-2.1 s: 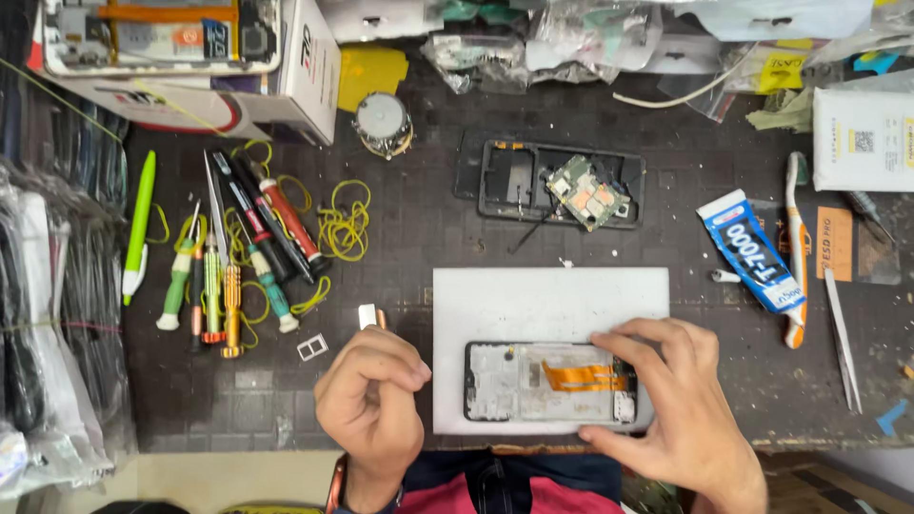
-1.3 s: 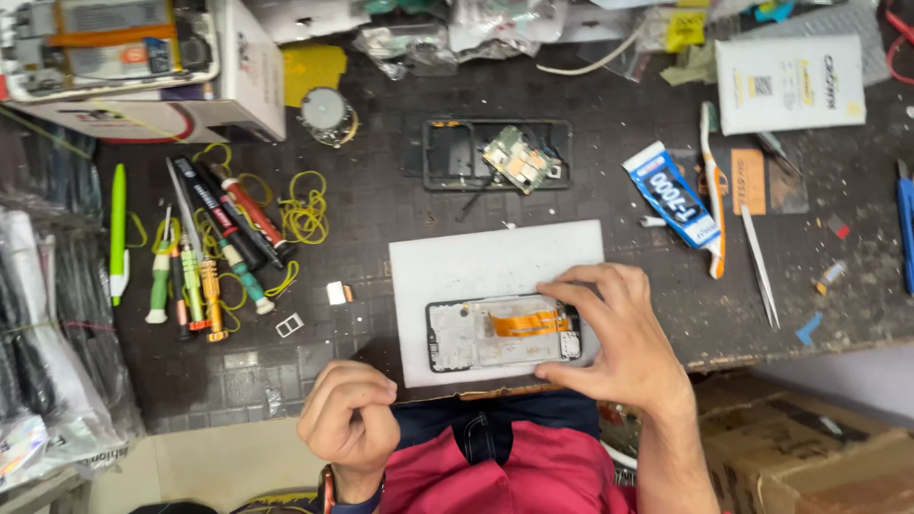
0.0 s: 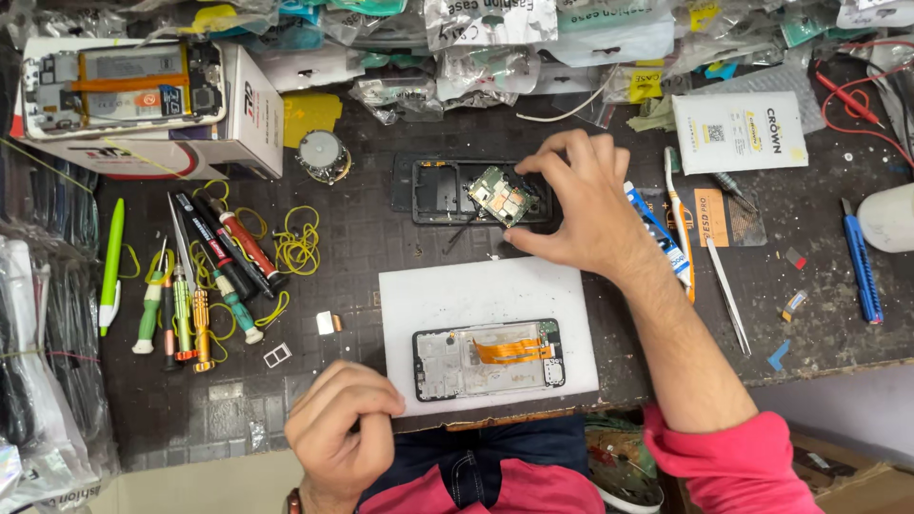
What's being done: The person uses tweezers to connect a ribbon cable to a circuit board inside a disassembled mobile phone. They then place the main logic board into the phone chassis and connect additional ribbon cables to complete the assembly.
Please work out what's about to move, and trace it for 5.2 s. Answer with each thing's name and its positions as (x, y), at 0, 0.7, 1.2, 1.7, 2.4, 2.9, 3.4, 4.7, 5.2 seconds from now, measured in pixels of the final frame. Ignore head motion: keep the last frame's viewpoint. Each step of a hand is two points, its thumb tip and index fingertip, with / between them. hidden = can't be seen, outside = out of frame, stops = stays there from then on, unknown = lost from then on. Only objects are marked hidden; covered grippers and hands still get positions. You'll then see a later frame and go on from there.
green logic board: (501, 196) (495, 177) (482, 170) (479, 189) (439, 259) (411, 326) (422, 333) stops
left hand: (371, 391)/(386, 400) (407, 213)/(422, 232) (410, 172)/(404, 157) (469, 209)/(469, 195) (346, 167)/(389, 176) (303, 171)/(361, 172) (318, 168)/(369, 169) (346, 165)/(374, 179) (359, 166)/(375, 176)
right hand: (517, 242)/(523, 176) (509, 224)/(512, 175) (513, 215)/(514, 160) (512, 224)/(509, 172) (478, 268)/(457, 239) (431, 333)/(410, 315) (436, 347)/(422, 330) (429, 339)/(421, 328) (430, 332)/(410, 329)

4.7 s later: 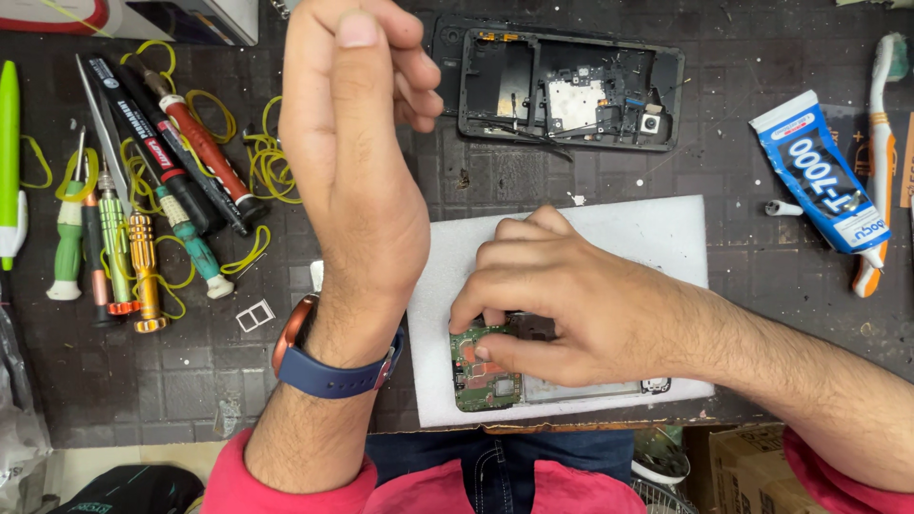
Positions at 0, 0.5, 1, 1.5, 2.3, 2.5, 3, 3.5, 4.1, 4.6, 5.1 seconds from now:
phone chassis with orange ribbon cable: (561, 388) (561, 388) (561, 388) (561, 388) (561, 388) (561, 388) (561, 388) (511, 394) (551, 378) stops
left hand: (353, 29)/(410, 67) (380, 35)/(413, 61) (378, 25)/(411, 64) (383, 28)/(411, 66) (381, 24)/(406, 64) (382, 26)/(405, 64) (383, 35)/(406, 67) (356, 24)/(381, 60) outside/(17, 107) outside (526, 428)/(511, 393)
right hand: (479, 360)/(467, 337) (481, 345)/(449, 334) (482, 347)/(455, 340) (485, 338)/(457, 329) (479, 357)/(463, 328) (476, 363)/(458, 329) (479, 371)/(474, 344) (512, 409)/(501, 355) (525, 369)/(526, 292) (523, 314)/(545, 279) (587, 377)/(557, 281)

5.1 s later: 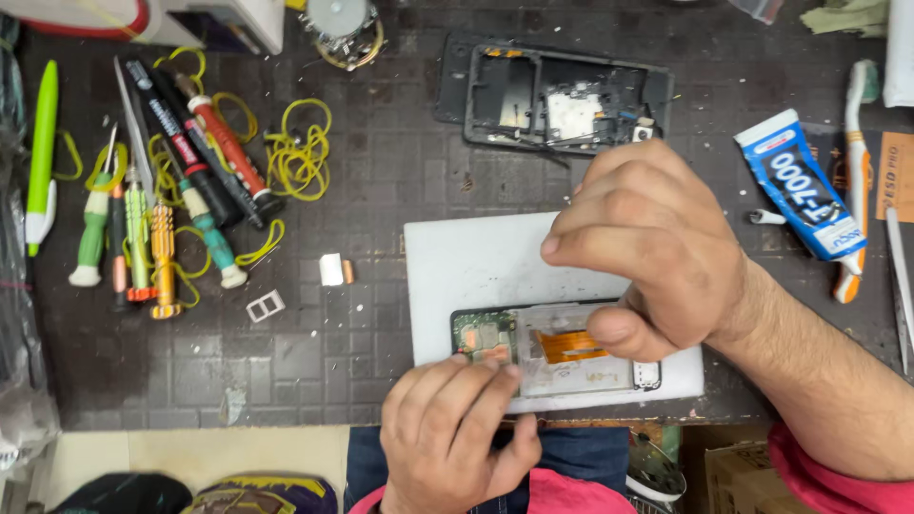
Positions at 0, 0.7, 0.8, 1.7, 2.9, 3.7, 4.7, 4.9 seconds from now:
phone chassis with orange ribbon cable: (554, 351) (569, 351) (569, 355) (568, 348) (562, 355) (564, 353) (485, 352) (486, 350)
square silver camera module: (643, 133) (643, 133) (643, 133) (643, 133) (647, 135) (616, 213) hidden hidden
left hand: (527, 408)/(513, 373) (524, 400)/(511, 348) (525, 399)/(511, 349) (535, 405)/(508, 350) (534, 404)/(507, 350) (534, 395)/(486, 358) stops
right hand: (579, 328)/(554, 250) (734, 199)/(708, 113) (765, 178)/(732, 96) (773, 59)/(783, 63) (660, 138)/(675, 122) (630, 220)/(643, 199) (506, 403)/(510, 380) (508, 399)/(510, 374)

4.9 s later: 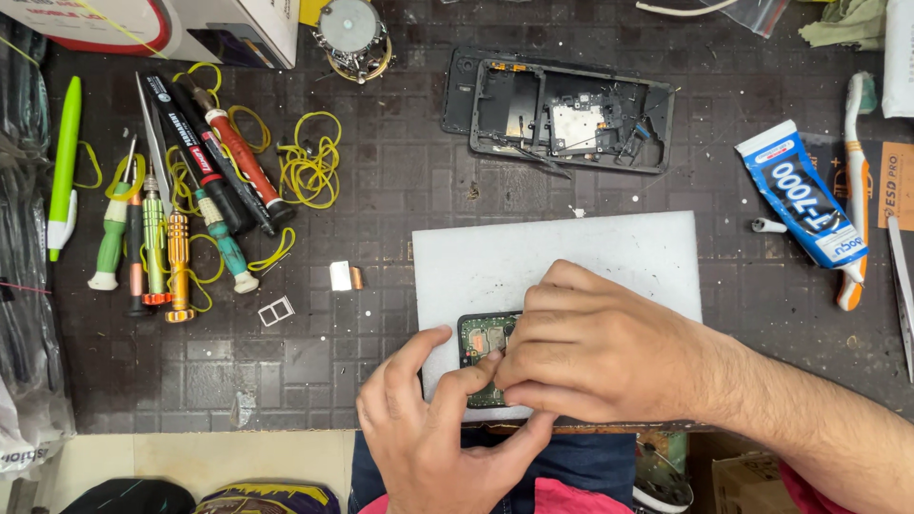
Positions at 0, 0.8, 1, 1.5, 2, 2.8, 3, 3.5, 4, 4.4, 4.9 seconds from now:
phone chassis with orange ribbon cable: (493, 357) (493, 359) (492, 357) (526, 357) (529, 358) (558, 362) (563, 354) (566, 356) (564, 354) (564, 352) (560, 371)
left hand: (541, 397)/(488, 368) (546, 393)/(482, 370) (546, 393)/(486, 363) (546, 388)/(487, 361) (545, 387)/(486, 360) (551, 400)/(508, 364) (548, 398)/(512, 373) (548, 398)/(513, 378) (549, 397)/(512, 368) (551, 399)/(518, 353) (539, 399)/(502, 368)
right hand: (515, 406)/(517, 381) (514, 403)/(509, 378) (516, 401)/(514, 379) (537, 392)/(525, 371) (549, 405)/(525, 379) (567, 341)/(559, 313) (578, 296)/(581, 277) (621, 290)/(603, 264) (657, 278)/(610, 250) (712, 276)/(622, 241) (589, 440)/(523, 306)

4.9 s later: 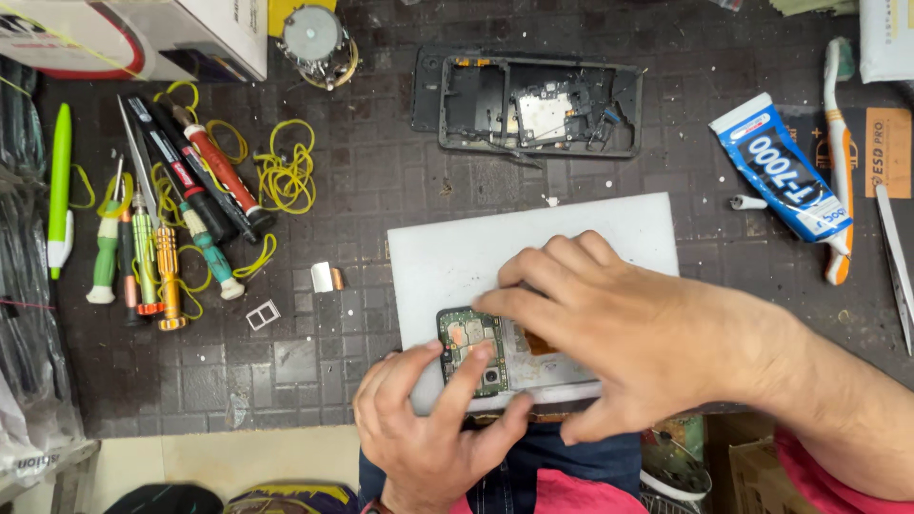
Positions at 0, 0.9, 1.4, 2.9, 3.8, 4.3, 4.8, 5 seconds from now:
phone chassis with orange ribbon cable: (537, 360) (526, 345) (531, 348) (553, 338) stops
black plastic phone frame: (540, 106) (540, 106) (540, 106) (540, 106) (534, 101) (534, 93) (539, 80) (539, 80)
black board cover with silver shield: (544, 114) (544, 114) (544, 114) (544, 114) (529, 96) stops
left hand: (522, 389)/(480, 359) (344, 372)/(325, 373) (333, 359)/(316, 366) (464, 383)/(452, 349) (456, 385)/(452, 349) stops
right hand: (569, 427)/(496, 297) (531, 396)/(484, 273) (532, 396)/(485, 282) (562, 235)/(547, 184) (594, 161)/(571, 137) (589, 140)/(591, 133) (585, 132)/(575, 130) (569, 158)/(546, 147)

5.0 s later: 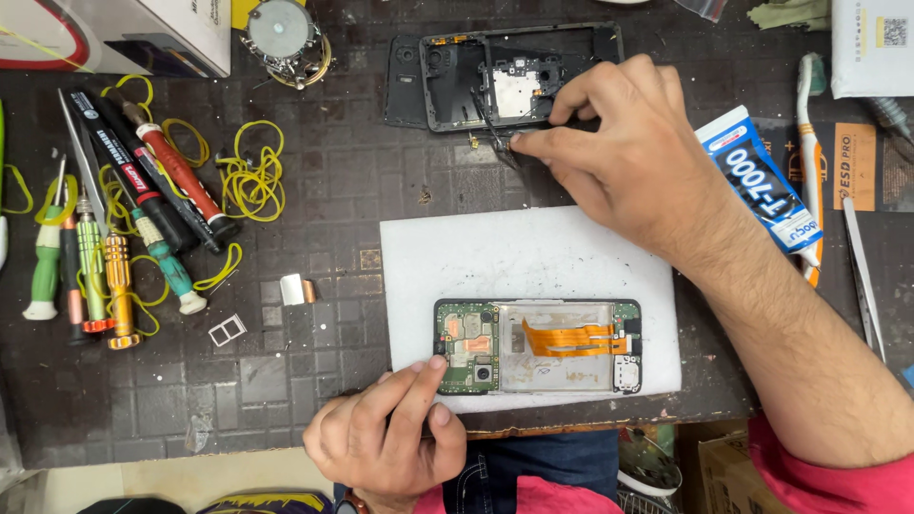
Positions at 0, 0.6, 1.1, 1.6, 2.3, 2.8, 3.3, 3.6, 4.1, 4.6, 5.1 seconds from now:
phone chassis with orange ribbon cable: (537, 347) (539, 342) (540, 344) (539, 343) (539, 343) (539, 345) (539, 345) (539, 342) (539, 344) (537, 345) (511, 378)
tiny black camera module: (507, 143) (528, 165) (525, 174) (545, 166) (503, 293) (493, 289) (497, 282) (495, 287) (493, 306) (491, 311) hidden
left hand: (437, 398)/(433, 355) (436, 397)/(435, 355) (438, 398)/(437, 355) (474, 391)/(414, 334) (492, 399)/(421, 307) (495, 407)/(448, 293) (494, 418)/(460, 308) (497, 415)/(463, 303) stops
right hand: (551, 157)/(528, 146) (540, 175)/(537, 155) (540, 178)/(547, 164) (557, 174)/(561, 163) (526, 305)/(529, 288) (514, 303)/(516, 285) (520, 293)/(519, 278) (518, 302)/(524, 284) (518, 307)/(511, 292) (514, 311)/(504, 295) (484, 372)/(478, 357)

